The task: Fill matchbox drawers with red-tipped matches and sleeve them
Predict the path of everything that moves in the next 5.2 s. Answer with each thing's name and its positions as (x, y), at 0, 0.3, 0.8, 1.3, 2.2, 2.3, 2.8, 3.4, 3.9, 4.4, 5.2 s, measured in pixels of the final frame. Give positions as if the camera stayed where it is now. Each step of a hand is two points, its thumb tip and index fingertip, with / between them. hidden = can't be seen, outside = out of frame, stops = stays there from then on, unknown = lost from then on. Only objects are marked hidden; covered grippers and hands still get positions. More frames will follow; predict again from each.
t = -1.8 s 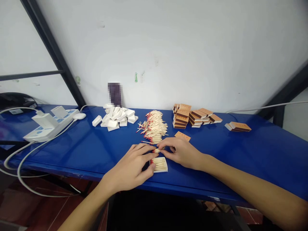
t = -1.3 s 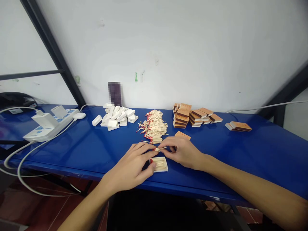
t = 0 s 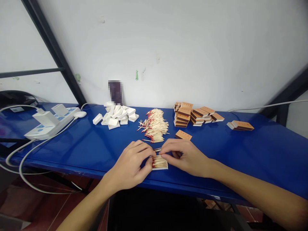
white matchbox drawer: (159, 163) (159, 163) (159, 163) (159, 163) (159, 162) (159, 162) (160, 161) (161, 161) (160, 161) (154, 152) (154, 155)
brown matchbox sleeve: (183, 135) (183, 135) (183, 135) (183, 135) (183, 135) (183, 135) (183, 135) (183, 135) (180, 135) (169, 153) (169, 155)
left hand: (151, 158)/(156, 160) (150, 157)/(155, 158) (152, 161)/(159, 162) (152, 161)/(159, 161) (155, 167)/(159, 155) (156, 167)/(158, 156) (155, 167)/(157, 156) (157, 167)/(161, 159) (157, 167)/(160, 158) (151, 157)/(155, 144) (152, 159)/(157, 153)
right hand: (163, 155)/(160, 159) (163, 149)/(158, 151) (164, 149)/(160, 150) (165, 149)/(163, 153) (163, 159)/(159, 162) (164, 159)/(159, 162) (163, 157)/(159, 160) (169, 153)/(166, 153) (178, 136)/(176, 131) (172, 158)/(165, 151) (172, 162)/(164, 153)

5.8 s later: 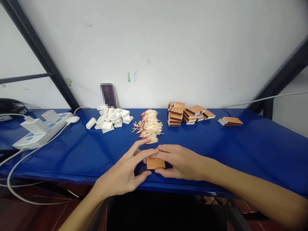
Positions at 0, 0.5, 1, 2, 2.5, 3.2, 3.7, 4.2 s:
brown matchbox sleeve: (156, 163) (224, 138) hidden hidden (234, 133) stops
white matchbox drawer: hidden hidden (119, 125) (156, 159) stops
brown matchbox sleeve: hidden hidden hidden (189, 112) (176, 132) hidden hidden hidden
left hand: (148, 171)/(159, 152) (122, 137)/(126, 130) (119, 126)/(123, 124) (143, 172)/(154, 177) (136, 134)/(142, 137) (136, 143)/(138, 145) (142, 146)/(142, 148) (143, 146)/(142, 147)
right hand: (159, 170)/(151, 160) (223, 143)/(216, 137) (214, 130)/(211, 124) (192, 114)/(189, 112) (180, 135)/(175, 129) (164, 147)/(155, 144) stops

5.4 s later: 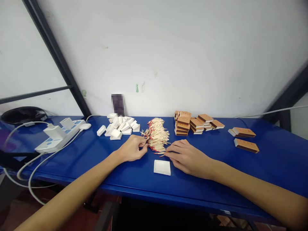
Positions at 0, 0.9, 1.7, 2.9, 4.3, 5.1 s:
left hand: (146, 145)/(138, 148) (156, 154)/(144, 150) (153, 151)/(144, 150) (154, 150)/(145, 151) (154, 155)/(145, 153) (155, 153)/(146, 153)

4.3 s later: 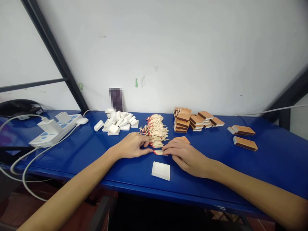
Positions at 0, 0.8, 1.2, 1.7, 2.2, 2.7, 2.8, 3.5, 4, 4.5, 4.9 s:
left hand: (153, 151)/(144, 149) (153, 149)/(145, 149) (153, 148)/(145, 149) (148, 144)/(142, 148) (146, 144)/(140, 146) (150, 147)/(140, 147) (150, 148)/(140, 147) (150, 151)/(150, 151) (150, 150)/(150, 150) (148, 150)/(151, 150) (148, 151)/(155, 150)
right hand: (173, 154)/(163, 157) (173, 155)/(158, 155) (172, 155)/(159, 155) (173, 156)/(160, 160) (170, 155)/(158, 153) (165, 155)/(157, 154) (165, 156)/(157, 154) (166, 156)/(157, 152) stops

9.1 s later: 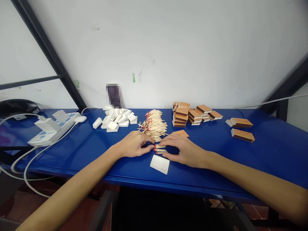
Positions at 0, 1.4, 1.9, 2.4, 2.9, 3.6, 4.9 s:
bunch of red-tipped matches: (160, 149) (160, 147) (160, 147) (159, 147) (159, 146) (159, 163) (158, 160)
red-tipped match: hidden hidden hidden hidden hidden (159, 148) (153, 151)
left hand: (152, 147)/(155, 146) (155, 150)/(155, 150) (154, 150)/(155, 149) (153, 150)/(152, 150) (154, 149)/(153, 149) (151, 149)/(152, 150) (146, 153)/(145, 153)
right hand: (163, 155)/(158, 149) (161, 148)/(157, 149) (161, 148)/(157, 149) (160, 149)/(158, 149) (161, 148)/(160, 150) (164, 164)/(166, 170) (162, 165)/(163, 170)

